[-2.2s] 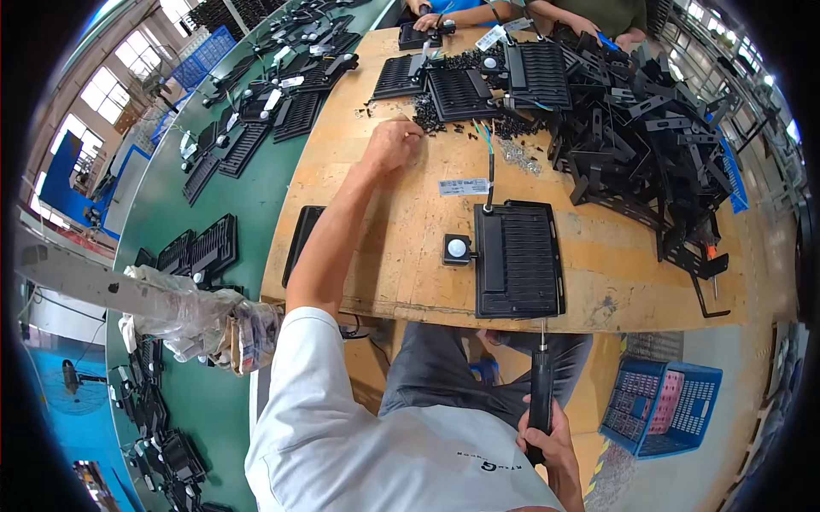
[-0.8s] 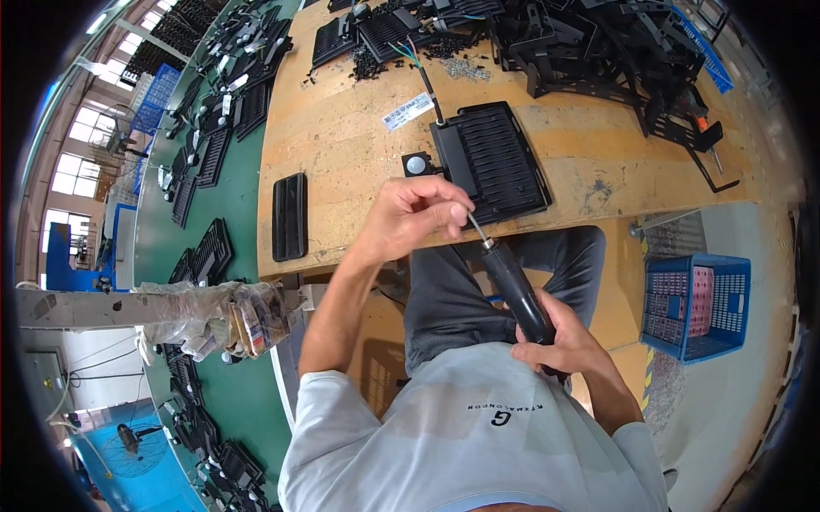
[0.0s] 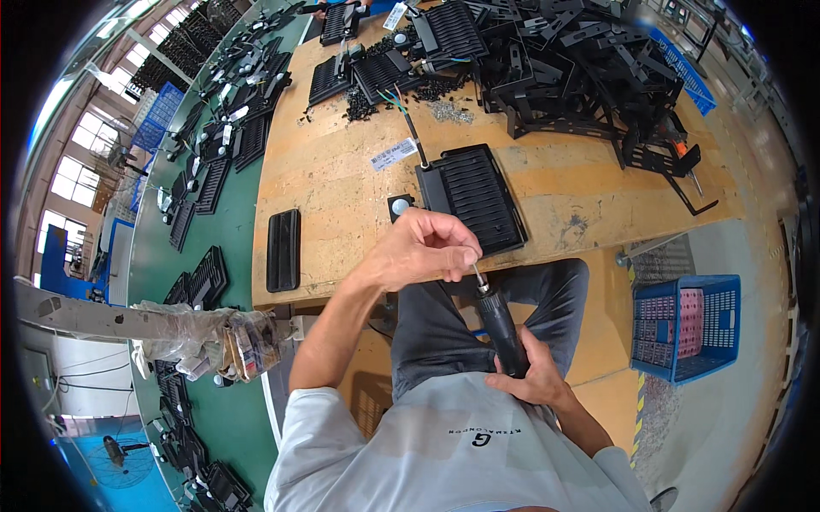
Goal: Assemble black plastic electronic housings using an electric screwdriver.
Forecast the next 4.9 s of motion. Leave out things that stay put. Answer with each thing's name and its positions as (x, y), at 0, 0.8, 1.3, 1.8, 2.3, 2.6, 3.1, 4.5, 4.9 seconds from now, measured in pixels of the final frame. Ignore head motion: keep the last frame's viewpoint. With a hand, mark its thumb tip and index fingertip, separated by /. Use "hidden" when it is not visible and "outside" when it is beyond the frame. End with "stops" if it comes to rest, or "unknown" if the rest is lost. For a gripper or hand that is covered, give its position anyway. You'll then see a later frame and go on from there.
black electric screwdriver: (502, 333) (515, 316) (526, 329) (538, 339) (517, 343) (515, 340) (511, 336) (508, 332) (507, 329)
small black screw: (473, 264) (496, 231) (512, 252) (518, 258) (484, 268) (484, 265) (479, 262) hidden hidden
left hand: (474, 259)/(475, 258) (397, 179)/(400, 173) (348, 130)/(349, 126) (327, 116)/(322, 118) (456, 252)/(456, 246) (465, 251)/(467, 247) (467, 252)/(471, 247) (473, 253)/(483, 242) (447, 252)/(477, 237)
right hand: (484, 382)/(496, 341) (490, 367)/(507, 334) (499, 373)/(518, 344) (516, 383)/(531, 352) (503, 388)/(516, 363) (501, 385)/(514, 359) (499, 381)/(511, 352) (497, 376)/(503, 346) (497, 372)/(506, 349)

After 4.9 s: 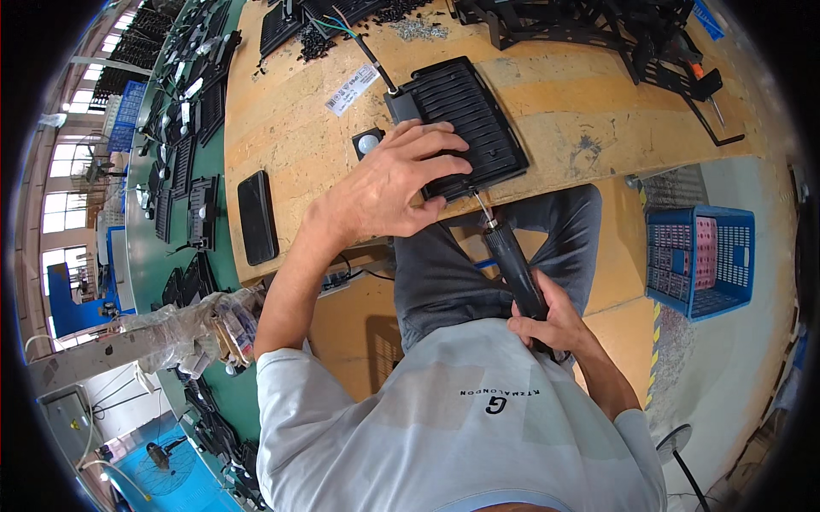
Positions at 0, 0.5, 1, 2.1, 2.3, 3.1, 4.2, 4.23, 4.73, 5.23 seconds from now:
black electric screwdriver: (515, 271) (512, 267) (512, 283) (613, 313) (642, 314) (665, 273) (557, 407) (558, 404) (548, 396) (531, 411)
black floodlight housing with sensor: (455, 125) (454, 123) (456, 125) (445, 150) (446, 149) (466, 142) (504, 224) (549, 261) (642, 298) (624, 296)
blue crate with pink liner: (698, 260) (698, 260) (698, 260) (698, 260) (698, 260) (694, 266) (658, 282) stops
left hand: (434, 190)/(468, 169) (444, 201)/(460, 177) (446, 196)/(467, 176) (432, 214)/(434, 180) (432, 206)/(424, 165) (401, 209)/(398, 164) (384, 270)/(365, 215) (429, 300)/(436, 244) (637, 302)/(648, 302) (599, 304)/(606, 304)
right hand: (507, 324)/(516, 294) (502, 319)/(510, 287) (494, 332)/(499, 295) (582, 341)/(601, 330) (621, 328)/(634, 326) (654, 290)/(669, 279) (537, 410)/(544, 415) (537, 409)/(543, 413) (533, 396)/(532, 399) (522, 406)/(517, 412)

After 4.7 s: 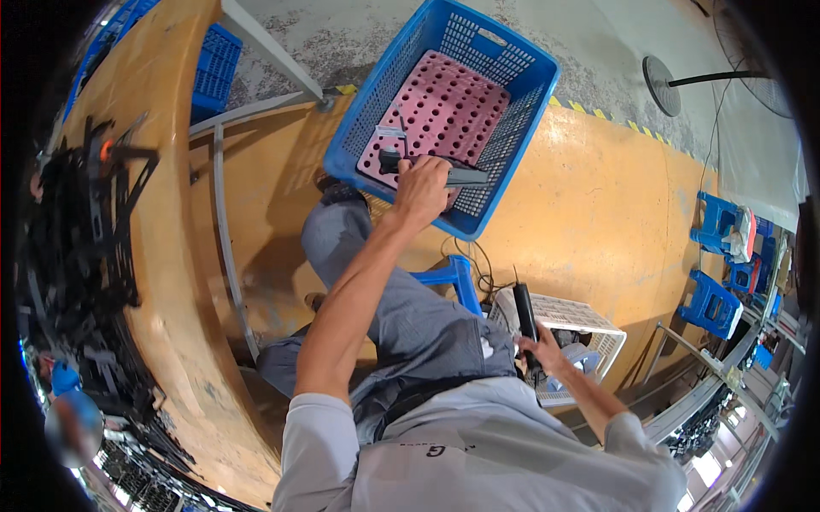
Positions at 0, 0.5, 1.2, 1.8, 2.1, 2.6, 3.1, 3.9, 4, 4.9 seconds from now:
black electric screwdriver: (525, 316) (528, 350) (513, 276) (390, 378) (378, 367) (355, 366) (346, 376) (352, 331) (350, 326) hidden
left hand: (443, 187)/(449, 169) (449, 204)/(453, 191) (417, 335)/(412, 316) (200, 448)/(196, 442) (178, 427)/(174, 422) (213, 488)/(212, 488) (259, 491)/(256, 491) outside outside outside
right hand: (514, 340)/(521, 334) (514, 366)/(522, 364) (508, 301)/(507, 287) (418, 403)/(405, 377) (409, 392)/(400, 369) (383, 386)/(379, 364) (372, 402)/(378, 370) (365, 357)/(383, 331) (358, 352)/(376, 326) (333, 356)/(339, 339)

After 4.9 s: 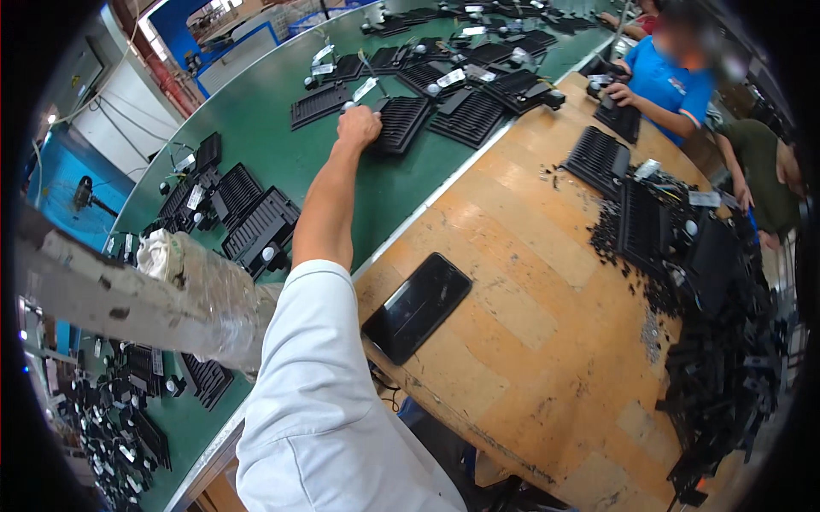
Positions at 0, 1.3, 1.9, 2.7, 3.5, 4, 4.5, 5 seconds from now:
black floodlight housing with sensor: (397, 124) (585, 422) (585, 422) (585, 422) (585, 422) (580, 403) (584, 412) (584, 412)
black metal mounting bracket: hidden hidden (747, 320) (620, 441) (607, 426) (605, 425) (607, 444) (607, 444)
left hand: (381, 113)/(366, 117) (666, 434)/(665, 412) (744, 374)/(744, 356) (566, 462)/(598, 453) (549, 474)/(557, 471) (549, 466)/(576, 464) (574, 334)/(580, 329) (593, 243)/(597, 237)
right hand: (511, 476)/(508, 470) outside outside outside outside outside outside outside

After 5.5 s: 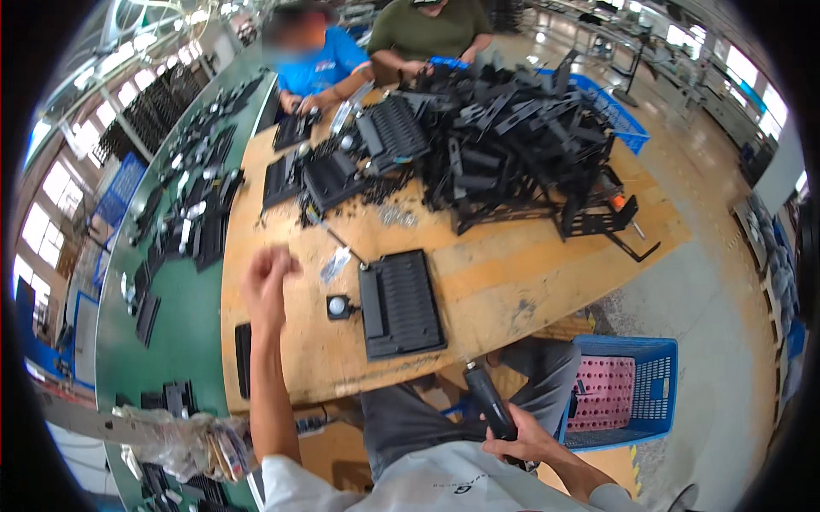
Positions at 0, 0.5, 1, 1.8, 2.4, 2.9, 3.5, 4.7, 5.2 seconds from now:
black electric screwdriver: (491, 403) (463, 404) (463, 410) (471, 417) (474, 399) (483, 400) (486, 406) (483, 414) (474, 407)
black floodlight housing with sensor: (401, 305) (401, 305) (401, 305) (401, 305) (401, 305) (401, 305) (401, 305) (418, 297) (417, 296)
black metal mounting bracket: (436, 298) (436, 298) (436, 298) (436, 298) (436, 298) (436, 298) (436, 298) (457, 283) (458, 281)
small black screw: hidden (415, 349) (416, 360) (427, 373) (441, 329) (450, 330) (448, 337) (444, 350) (435, 346)
left hand: (284, 255)/(289, 254) (406, 351)/(412, 346) (411, 361)/(415, 356) (425, 368)/(427, 363) (393, 269)/(392, 261) (369, 215)/(375, 214) (385, 243)/(388, 238) (425, 341)/(427, 337) (426, 340)/(427, 335)
right hand: (481, 450)/(485, 419) (461, 453)/(466, 420) (462, 457)/(468, 426) (466, 454)/(472, 410) (462, 446)/(467, 406) (472, 443)/(477, 406) (479, 451)/(479, 416) (476, 453)/(482, 425) (468, 446)/(473, 419)

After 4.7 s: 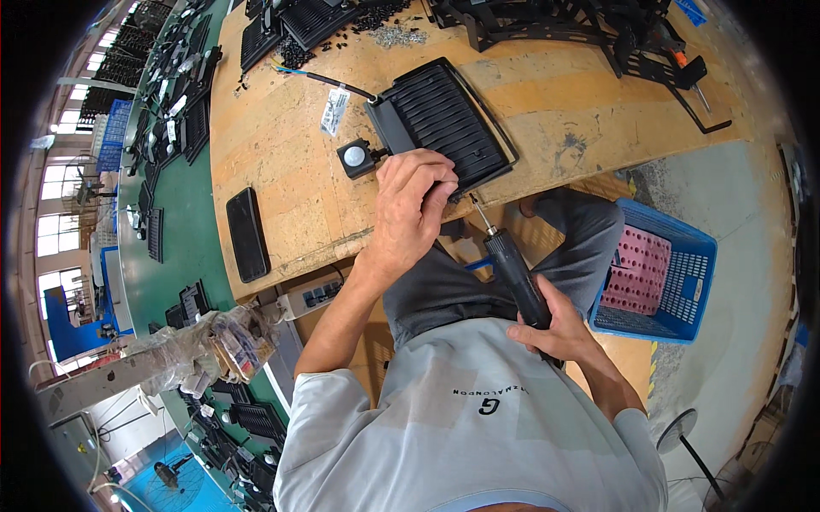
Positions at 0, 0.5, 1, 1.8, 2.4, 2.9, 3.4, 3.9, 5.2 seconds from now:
black electric screwdriver: (518, 282) (508, 272) (508, 267) (508, 266) (511, 282) (501, 279) (498, 276) (499, 277) (543, 274)
small black screw: (473, 197) (462, 191) (460, 184) (460, 186) hidden hidden hidden hidden hidden
left hand: (447, 184)/(449, 178) (449, 182)/(450, 175) (446, 177)/(446, 172) (451, 180)/(452, 172) (452, 200)/(454, 194) (446, 201)/(449, 194) (446, 197)/(445, 192) (427, 199)/(439, 170) (412, 193)/(430, 172)
right hand: (506, 333)/(516, 296) (497, 324)/(505, 287) (496, 322)/(509, 285) (498, 320)/(503, 279) (521, 333)/(490, 295) (493, 331)/(495, 293) (488, 328)/(489, 286) (489, 331)/(489, 289) (532, 317)/(549, 269)

